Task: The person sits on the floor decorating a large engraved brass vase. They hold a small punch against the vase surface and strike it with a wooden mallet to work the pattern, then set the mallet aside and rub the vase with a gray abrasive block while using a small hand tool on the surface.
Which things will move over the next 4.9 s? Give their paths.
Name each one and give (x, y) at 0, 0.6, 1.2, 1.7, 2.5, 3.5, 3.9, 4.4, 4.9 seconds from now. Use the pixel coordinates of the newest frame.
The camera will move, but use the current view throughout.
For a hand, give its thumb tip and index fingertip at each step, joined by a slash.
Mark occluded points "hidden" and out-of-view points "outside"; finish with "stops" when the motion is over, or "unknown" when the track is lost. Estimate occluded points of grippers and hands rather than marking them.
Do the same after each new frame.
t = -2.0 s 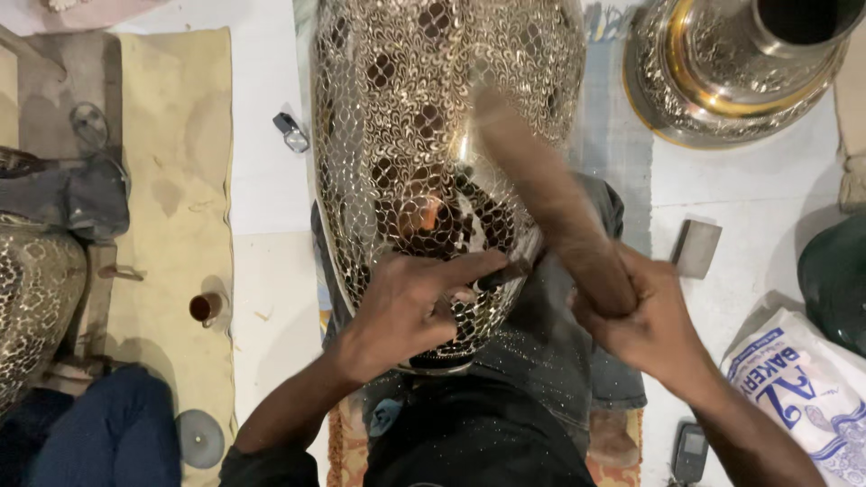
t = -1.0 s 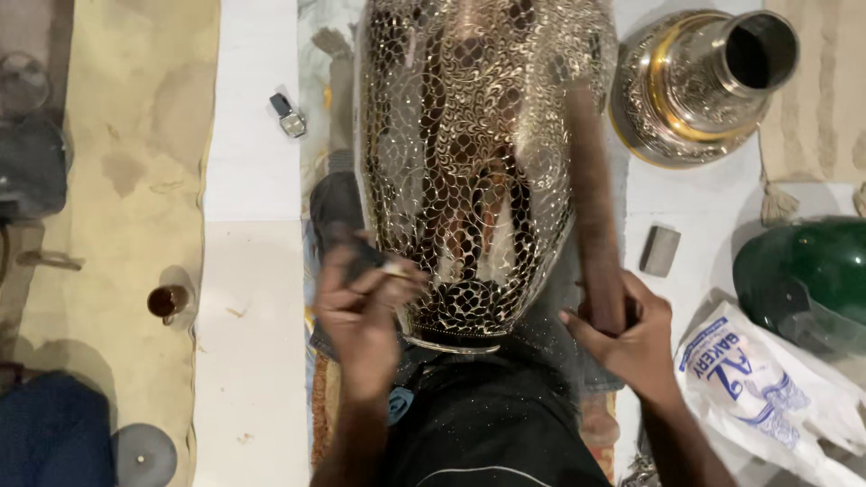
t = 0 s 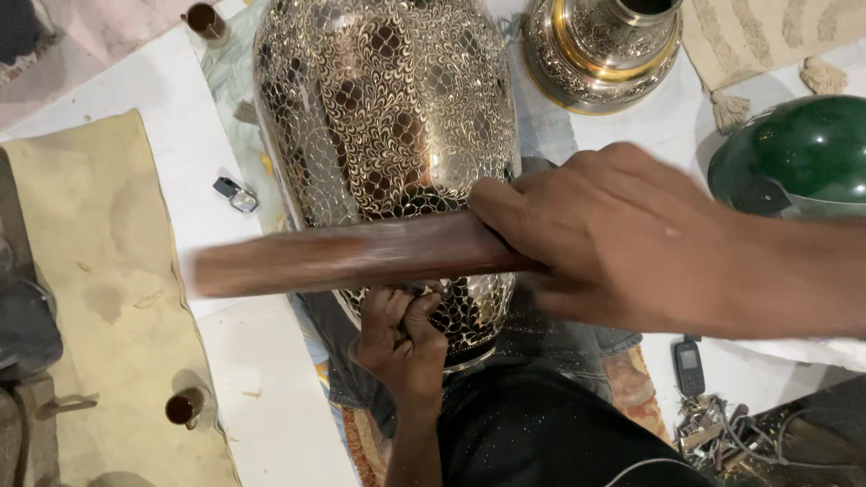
wooden mallet stick: (368, 254) (391, 261) (267, 229) (385, 271) (378, 244) (383, 258) (291, 234) (318, 232) (323, 213)
small metal punch: (417, 289) hidden hidden hidden (397, 290) (412, 280) (418, 276) (418, 271) (420, 268)
left hand: (415, 291)/(405, 275) (416, 300)/(413, 281) (415, 309)/(412, 281) (421, 300)/(412, 275) (403, 293)/(403, 285) (414, 283)/(402, 258) (414, 283)/(403, 258) (410, 284)/(400, 252) (416, 285)/(407, 252)
right hand: (541, 276)/(509, 220) (555, 273)/(510, 239) (519, 273)/(485, 229) (553, 261)/(522, 238) (566, 259)/(526, 226) (544, 234)/(502, 208) (528, 250)/(494, 215) (521, 240)/(490, 203) (528, 235)/(499, 188)

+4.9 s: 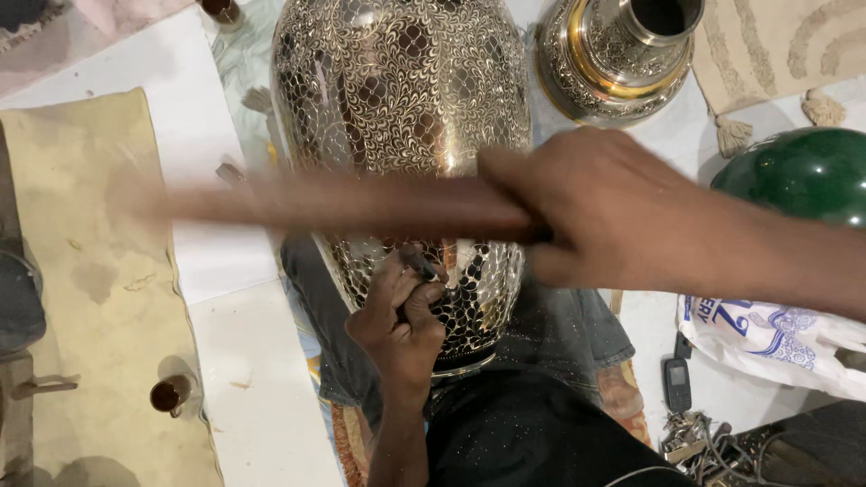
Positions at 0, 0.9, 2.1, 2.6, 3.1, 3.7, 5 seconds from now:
wooden mallet stick: (338, 206) (322, 129) (365, 146) (360, 119) (408, 180) (371, 132) (324, 252)
small metal punch: (425, 268) (430, 258) (435, 257) (435, 256) (427, 259) (374, 263) (402, 302)
left hand: (420, 284)/(414, 251) (421, 276)/(416, 249) (422, 278)/(420, 237) (426, 277)/(427, 247) (421, 264)/(415, 242) (403, 276)/(358, 240) (404, 281)/(386, 250)
right hand: (539, 244)/(515, 195) (551, 239)/(527, 200) (559, 235)/(541, 211) (557, 231)/(542, 211) (550, 230)/(524, 189) (532, 226)/(526, 209) (529, 248)/(484, 197)

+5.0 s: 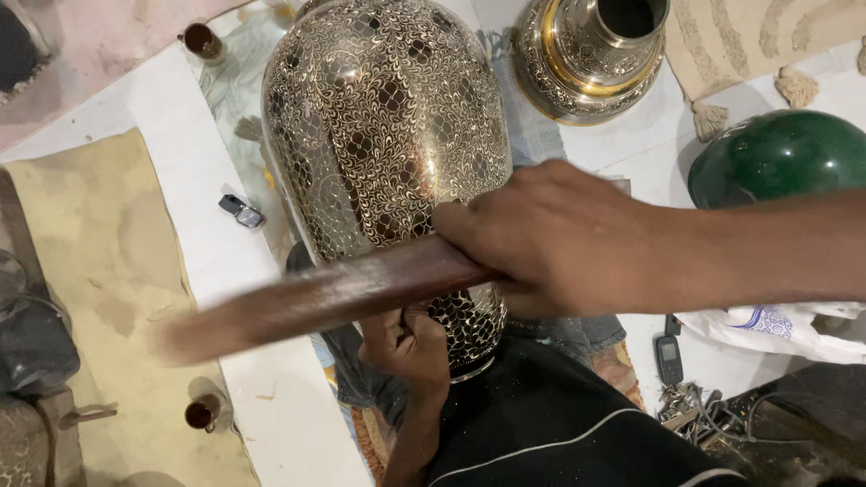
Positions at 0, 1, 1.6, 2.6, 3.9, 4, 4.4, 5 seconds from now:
wooden mallet stick: (332, 298) (322, 278) (265, 269) (389, 255) (288, 284) (365, 284) (357, 290) (312, 269)
small metal punch: (405, 319) (409, 286) (409, 288) (413, 287) (417, 302) stops
left hand: (404, 299)/(385, 274) (409, 291)/(409, 275) (410, 290)/(410, 277) (412, 296)/(409, 270) (410, 299)/(403, 283) (412, 298)/(413, 283) (412, 299)/(411, 279) (417, 294)/(417, 276)
right hand: (509, 276)/(466, 234) (462, 242)/(457, 225) (468, 266)/(436, 218) (524, 273)/(507, 234) (491, 266)/(457, 239) (499, 261)/(462, 233) (492, 267)/(465, 236) (492, 265)/(465, 231)

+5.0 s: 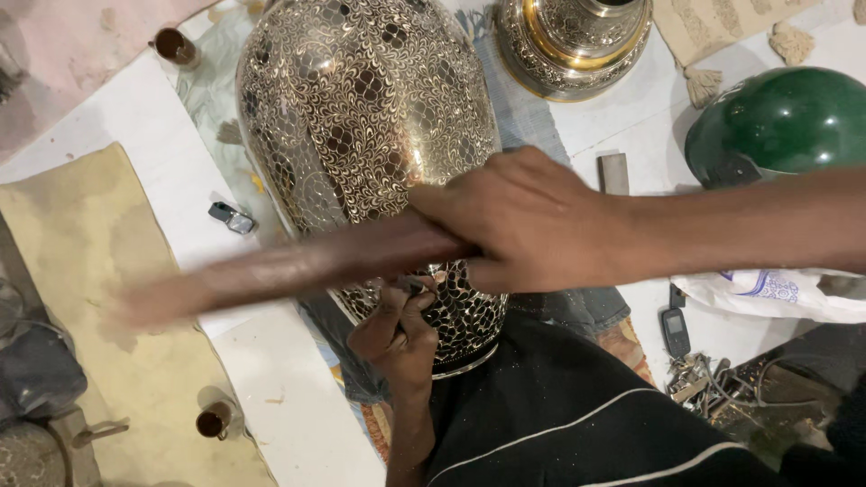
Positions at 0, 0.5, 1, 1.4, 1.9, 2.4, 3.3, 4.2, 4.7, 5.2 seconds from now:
wooden mallet stick: (298, 268) (356, 265) (482, 127) (453, 190) (395, 180) (408, 219) (411, 225) (442, 219) (501, 134) (455, 218)
small metal punch: (413, 288) (419, 286) (373, 284) (416, 276) (425, 263) (432, 259) (435, 260) (442, 260) (441, 262) (443, 268)
left hand: (412, 285)/(410, 267) (414, 287)/(407, 268) (395, 294)/(383, 271) (414, 283)/(414, 264) (415, 276)/(414, 255) (415, 274)/(420, 251) (412, 273)/(423, 250) (408, 284)/(427, 254) (420, 300)/(428, 254) (423, 307)/(435, 250)
right hand: (484, 250)/(454, 217) (509, 243)/(466, 222) (506, 253)/(507, 229) (525, 274)/(522, 245) (521, 244)/(508, 212) (548, 233)/(525, 202) (541, 247)/(521, 213) (559, 254)/(544, 212) (552, 250)/(556, 221) (538, 260)/(535, 232)

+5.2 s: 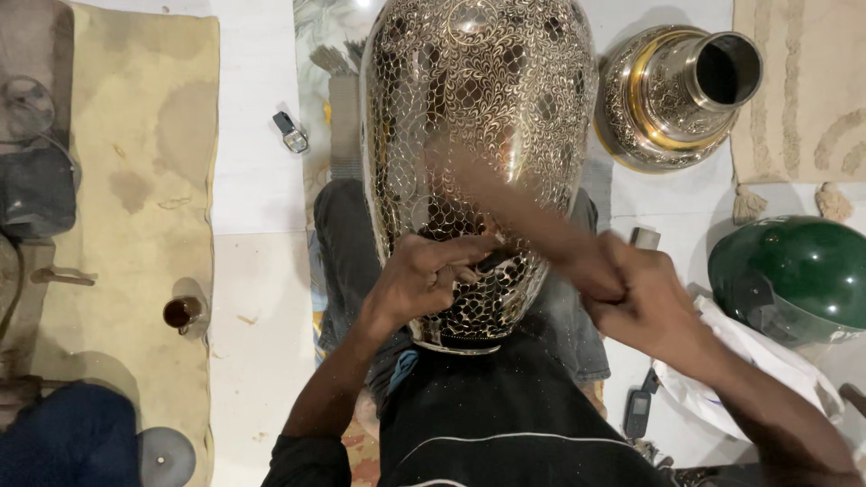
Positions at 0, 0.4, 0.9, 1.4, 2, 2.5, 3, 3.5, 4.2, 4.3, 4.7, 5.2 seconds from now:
wooden mallet stick: (525, 219) (515, 236) (666, 164) (522, 217) (489, 226) (490, 239) (509, 259) (689, 212) (504, 239) (537, 210) (506, 237) (499, 240)
small metal punch: (492, 260) (490, 264) (488, 262) (462, 250) (466, 281) (455, 285) (472, 289) (476, 277) stops
left hand: (460, 286)/(491, 240) (459, 267)/(492, 243) (441, 285)/(477, 242) (442, 256)/(461, 247) (431, 275)/(469, 260) (444, 289)/(469, 271) (434, 283)/(477, 270) (432, 281)/(477, 267) (430, 278)/(478, 265) (429, 280)/(480, 261) (429, 277)/(477, 259) (432, 274)/(473, 263)
right hand: (585, 287)/(594, 260) (601, 315)/(602, 282) (581, 293)/(597, 281) (575, 307)/(574, 285) (552, 304)/(552, 270) (548, 319)/(546, 282) (547, 341)/(554, 312) (582, 314)/(598, 292) (593, 324)/(601, 299) (590, 322)/(605, 303) (598, 318)/(605, 293) (586, 320)/(593, 290)

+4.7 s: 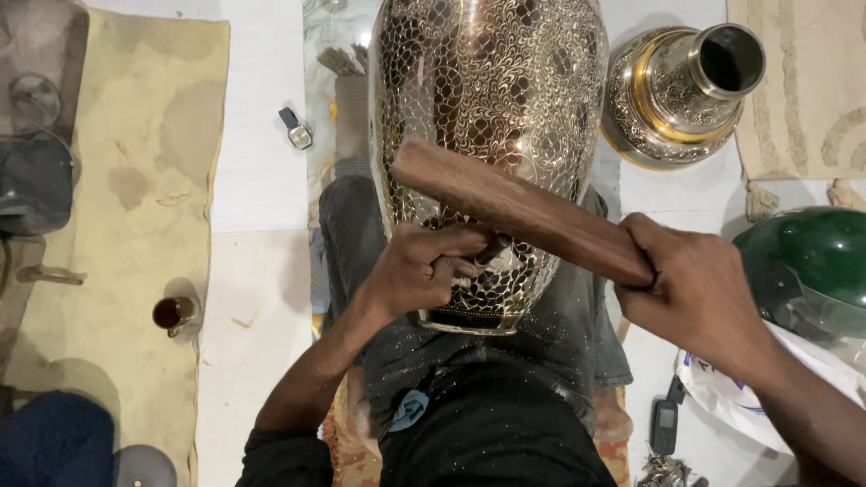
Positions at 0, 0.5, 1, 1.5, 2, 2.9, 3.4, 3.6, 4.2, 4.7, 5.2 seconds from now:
wooden mallet stick: (521, 212) (515, 212) (520, 220) (547, 228) (535, 249) (576, 261) (738, 312) (726, 306) (616, 244) (609, 243) (568, 255)
small metal punch: (489, 250) (489, 250) (489, 255) (495, 259) (492, 265) (507, 265) (532, 275) (537, 280) (495, 222) (447, 309) (521, 358)
left hand: (442, 257)/(493, 233) (444, 255)/(488, 239) (442, 257)/(486, 241) (452, 268)/(498, 237) (454, 281)/(512, 239) (444, 293)/(528, 247) (477, 281)/(542, 251) (496, 265)/(553, 256) (460, 245)/(496, 195) (463, 324)/(450, 287) (518, 376)/(523, 352)
right hand: (623, 293)/(629, 265) (612, 292)/(618, 258) (612, 299)/(617, 267) (618, 309)/(616, 269) (627, 319)/(632, 291) (618, 333)/(629, 314) (611, 328)/(631, 332) (613, 336)/(633, 335) (553, 330)/(567, 321) (542, 325)/(557, 319) (546, 315)/(569, 305)

